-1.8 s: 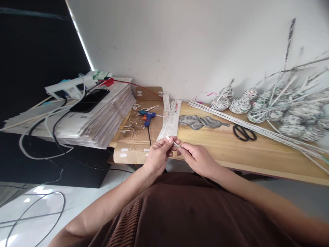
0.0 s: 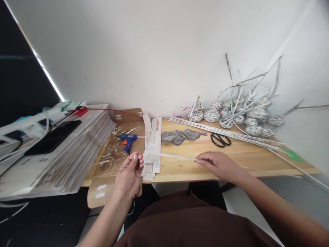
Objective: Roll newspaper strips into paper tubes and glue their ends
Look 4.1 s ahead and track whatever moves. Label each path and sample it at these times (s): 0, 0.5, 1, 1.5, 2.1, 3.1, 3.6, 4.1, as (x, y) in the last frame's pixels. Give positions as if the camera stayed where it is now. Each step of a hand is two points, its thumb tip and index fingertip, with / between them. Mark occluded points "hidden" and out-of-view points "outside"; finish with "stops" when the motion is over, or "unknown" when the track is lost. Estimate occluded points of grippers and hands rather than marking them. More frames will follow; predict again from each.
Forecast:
rolled newspaper tube: (198, 161) (225, 130) (230, 140) stops
newspaper strip with green picture: (154, 146) (154, 146) (154, 146) (158, 139) stops
left hand: (139, 156)/(138, 154) (124, 157)/(130, 166) (160, 168)/(159, 157) (154, 159)/(154, 156) (173, 139)/(173, 135) (178, 142)/(178, 142) (181, 143)/(176, 142) (182, 142)/(178, 143)
right hand: (199, 158)/(196, 161) (194, 121)/(192, 118) (175, 135)/(174, 134) (174, 134)/(179, 133) (177, 128)/(179, 130) (176, 130)/(175, 130) (177, 134)/(173, 133) (177, 131)/(175, 132)

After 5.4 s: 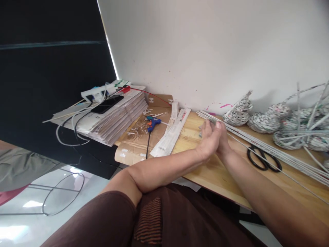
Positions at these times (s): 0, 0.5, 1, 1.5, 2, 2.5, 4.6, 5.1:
grey cloth: hidden (213, 124) (207, 140) (205, 144) (219, 140) stops
newspaper strip with green picture: (173, 133) (173, 133) (173, 133) (175, 133) (177, 131) (184, 137) (170, 158) (173, 158)

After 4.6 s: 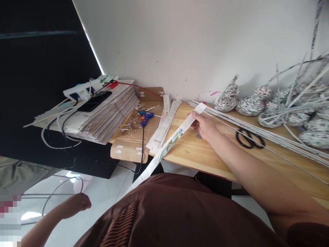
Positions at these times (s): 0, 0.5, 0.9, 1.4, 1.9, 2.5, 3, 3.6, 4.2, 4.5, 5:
grey cloth: (199, 133) (199, 133) (199, 133) (199, 133) (199, 133) (195, 119) (194, 114) (189, 111) (188, 106) stops
newspaper strip with green picture: (166, 148) (168, 147) (170, 149) (166, 149) (168, 143) (169, 142) (167, 142) (167, 139) stops
left hand: (100, 203)/(90, 208) (154, 124)/(162, 126) (191, 117)/(191, 116) (192, 121)/(191, 123) (192, 113)/(193, 118) (190, 115)/(192, 119) (189, 112)/(190, 118) (185, 108)/(187, 113) stops
right hand: (192, 112)/(188, 115) (190, 113)/(186, 116) (187, 117)/(185, 121) (190, 114)/(189, 118) (201, 108)/(198, 109) (194, 116)/(196, 122) (197, 110)/(196, 114) (192, 112)/(193, 116) (195, 102)/(191, 100) (186, 107)/(182, 109) (186, 107)/(184, 113)

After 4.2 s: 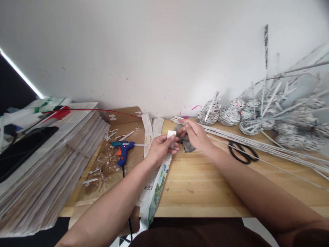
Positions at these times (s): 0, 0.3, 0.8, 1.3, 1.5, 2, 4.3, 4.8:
left hand: (176, 135)/(178, 139) (176, 135)/(179, 140) (177, 136)/(180, 140) (179, 138)/(180, 141) (180, 138)/(181, 141) (182, 141)/(181, 143) (181, 141)/(181, 146) (179, 140)/(180, 140)
right hand: (185, 124)/(179, 120) (176, 133)/(171, 134) (176, 133)/(174, 139) (175, 132)/(177, 137) (174, 133)/(177, 137) (175, 131)/(181, 138) (173, 135)/(178, 138) (175, 135)/(177, 137)

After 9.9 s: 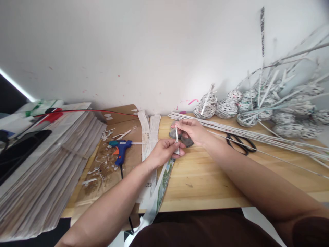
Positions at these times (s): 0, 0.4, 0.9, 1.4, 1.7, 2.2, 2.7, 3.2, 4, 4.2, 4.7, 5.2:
grey cloth: (184, 138) (184, 138) (184, 138) (184, 138) (184, 138) (184, 138) (184, 138) (184, 138) (184, 138) (184, 138) (184, 138) (178, 133)
newspaper strip with green picture: (164, 175) (165, 174) (164, 173) (164, 172) (164, 171) (163, 170) (163, 169) (166, 167) (167, 166) (167, 164) (169, 163) (168, 160)
right hand: (174, 124)/(173, 128) (173, 128)/(172, 133) (172, 131)/(176, 134) (171, 134)/(173, 138) (172, 134)/(172, 137) (173, 131)/(176, 133) (173, 133)/(174, 136) (174, 129)/(175, 133) (175, 128)/(178, 132) (174, 130)/(174, 134) (174, 128)/(176, 132) (175, 135)/(177, 134)

